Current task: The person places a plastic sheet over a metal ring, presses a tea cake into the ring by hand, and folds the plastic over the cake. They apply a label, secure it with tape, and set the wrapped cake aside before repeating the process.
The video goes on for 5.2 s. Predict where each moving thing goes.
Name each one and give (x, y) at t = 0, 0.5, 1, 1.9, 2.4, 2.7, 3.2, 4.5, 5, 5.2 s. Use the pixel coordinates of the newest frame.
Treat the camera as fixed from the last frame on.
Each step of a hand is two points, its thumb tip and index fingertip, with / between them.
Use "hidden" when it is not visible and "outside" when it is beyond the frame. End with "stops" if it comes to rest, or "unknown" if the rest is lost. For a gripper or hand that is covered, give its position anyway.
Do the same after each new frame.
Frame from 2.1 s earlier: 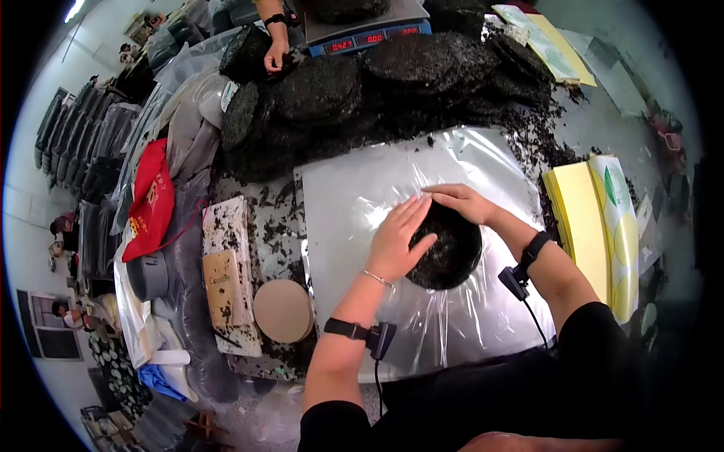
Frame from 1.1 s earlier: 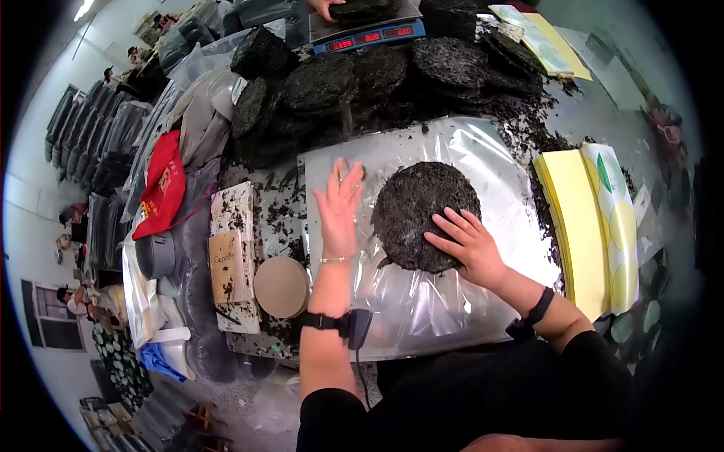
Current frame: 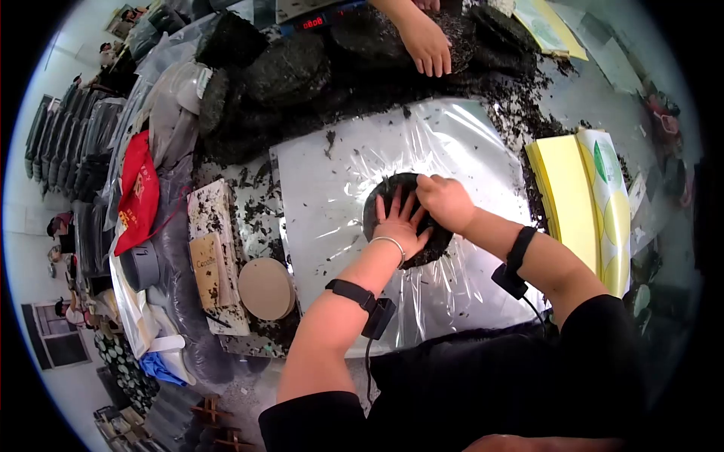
metal ring mold: (408, 223) (408, 223) (408, 223) (408, 223) (408, 223) (408, 223) (408, 223) (408, 223) (525, 357) (536, 381)
dark round tea cake: (408, 220) (411, 218) (410, 219) (414, 213) (411, 218) (414, 222) (416, 222) (405, 267) (450, 274) (574, 328)
clear plastic sheet: (436, 277) (436, 277) (426, 275) (398, 199) (412, 208) (419, 219) (419, 218) hidden hidden hidden
round green and white label: hidden hidden hidden hidden hidden (631, 169) (635, 167) (378, 282) (457, 312) (576, 377)
yellow label backing sheet: (608, 209) (608, 209) (608, 209) (608, 209) (608, 209) (608, 209) (605, 191) (607, 202) stops
left hand: (429, 229)/(422, 199) (442, 227)/(430, 196) (467, 372)/(465, 346) (396, 212)/(384, 186) (412, 232)/(412, 194) (416, 232)/(420, 195) (431, 233)/(425, 196) (359, 221)/(378, 208) (450, 281)/(408, 258) (554, 337)/(549, 304)
right hand: (425, 200)/(424, 194) (477, 251)/(491, 231) (447, 264)/(488, 199) (409, 228)/(404, 211) (413, 219)/(412, 200) (540, 182)/(547, 165) (647, 189)/(644, 190) (408, 322)/(384, 300) (519, 354)/(494, 338) (529, 381)/(500, 374)

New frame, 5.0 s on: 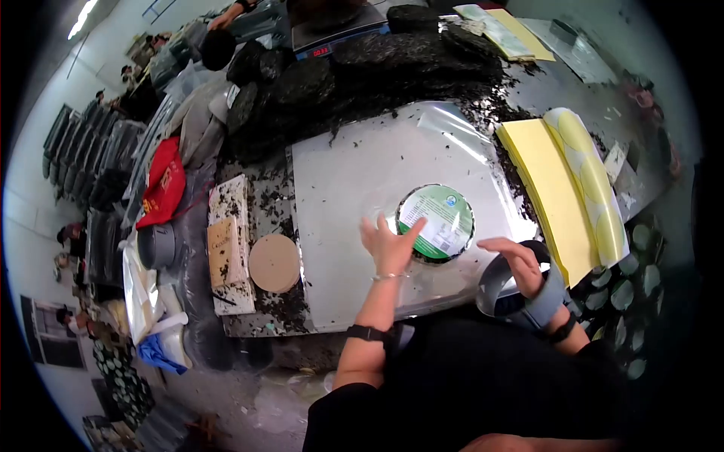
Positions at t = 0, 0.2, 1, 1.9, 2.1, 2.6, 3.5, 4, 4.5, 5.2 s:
metal ring mold: (520, 286) (543, 325) (435, 220) (406, 180) stops
dark round tea cake: (436, 224) (558, 239) hidden hidden hidden hidden hidden hidden hidden hidden
round green and white label: (436, 223) (568, 255) hidden hidden hidden hidden hidden hidden hidden hidden
clear plastic sheet: (379, 186) (379, 186) (425, 191) (419, 234) stops
brown cardboard disc: (274, 263) (274, 263) (274, 263) (275, 262) (246, 253) (394, 160) hidden hidden hidden hidden
dark round tea cake: hidden hidden hidden hidden (376, 40) (318, 32) (411, 187) (412, 179) (411, 177) (404, 179)
dark round tea cake: hidden hidden hidden hidden hidden hidden (326, 61) (326, 61) (317, 42) (418, 143)
left hand: (435, 226)/(398, 214) (541, 251)/(527, 227) (424, 171)/(432, 182) (298, 281)/(280, 266) (243, 265)/(239, 259) (396, 185)/(392, 167) (411, 212)/(392, 170) (408, 161)/(402, 139) (399, 156)/(395, 139) (339, 176)/(354, 168)
right hand: (506, 264)/(480, 258) (532, 311)/(501, 319) (439, 257)/(427, 248) (437, 152)/(422, 139) (379, 65)/(374, 39) (343, 35)/(324, 26) (423, 212)/(404, 169) (403, 134)/(401, 132) (347, 51)/(324, 39) (449, 165)/(452, 142)

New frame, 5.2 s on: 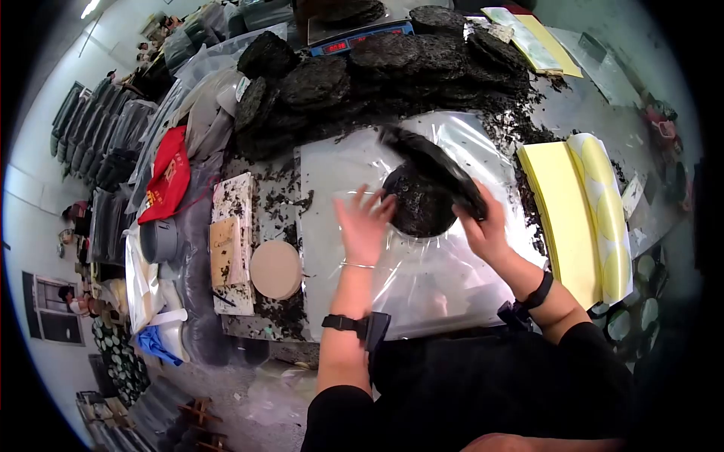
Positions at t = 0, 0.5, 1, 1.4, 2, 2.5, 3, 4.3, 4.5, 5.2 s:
clear plastic sheet: (424, 258) (424, 258) (424, 258) (424, 258) (424, 258) (424, 258) (424, 258) (424, 207) stops
dark round tea cake: (436, 169) (423, 199) (449, 142) (418, 190) (422, 196) (423, 203) (426, 199) (426, 195) (420, 196) (421, 202)
left hand: (347, 196)/(364, 184) (374, 196)/(381, 186) (315, 196)/(346, 179) (434, 200)/(439, 166) (438, 210)/(437, 185) (445, 212)/(438, 187) (454, 214)/(441, 179) (415, 191)/(414, 172) (412, 206)/(418, 195) (418, 213)/(420, 179)
right hand: (466, 200)/(473, 174) (459, 195)/(470, 159) (467, 202)/(454, 180) (441, 241)/(423, 217) (436, 173)/(434, 163) (434, 187)/(431, 183) (548, 225)/(533, 245) (428, 213)/(425, 204) (426, 204)/(424, 184) (622, 281)/(633, 284)

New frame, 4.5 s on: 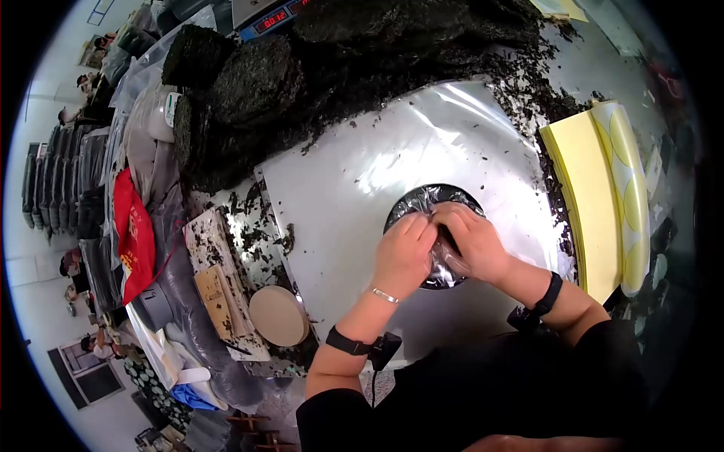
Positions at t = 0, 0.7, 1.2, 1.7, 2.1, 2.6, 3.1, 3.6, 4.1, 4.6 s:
metal ring mold: (436, 236) (436, 236) (436, 236) (436, 236) (436, 236) (436, 236) (436, 236) (536, 325) (563, 340) (598, 292)
yellow label backing sheet: (623, 194) (623, 187) (605, 208) (590, 209) stops
clear plastic sheet: (437, 234) (440, 228) (443, 229) (452, 230) (446, 228) (403, 199) hidden hidden hidden hidden
dark round tea cake: (436, 236) (438, 235) (444, 237) (453, 241) (443, 240) (434, 237) (414, 265) (471, 313) hidden hidden
round green and white label: hidden hidden (646, 263) (645, 260) (677, 272) (437, 248) (412, 273) (471, 313) hidden hidden
clear plastic sheet: hidden hidden hidden hidden hidden hidden hidden (389, 321) (389, 321) (501, 280)
left hand: (425, 245)/(432, 232) (432, 245)/(431, 206) (437, 247)/(444, 213) (451, 254)/(457, 219) (455, 251)/(443, 212) (457, 254)/(443, 220) (380, 257)/(374, 231) (536, 356)/(524, 329) (610, 390)/(620, 367) (446, 263)/(450, 274)
right hand: (444, 244)/(440, 221) (642, 269)/(651, 271) (620, 287)/(619, 281) (629, 273)/(635, 264) (676, 278)/(671, 269) (457, 292)/(454, 237) (396, 292)/(380, 252) (495, 343)/(479, 323) (550, 358)/(525, 361) (563, 349)/(561, 318)

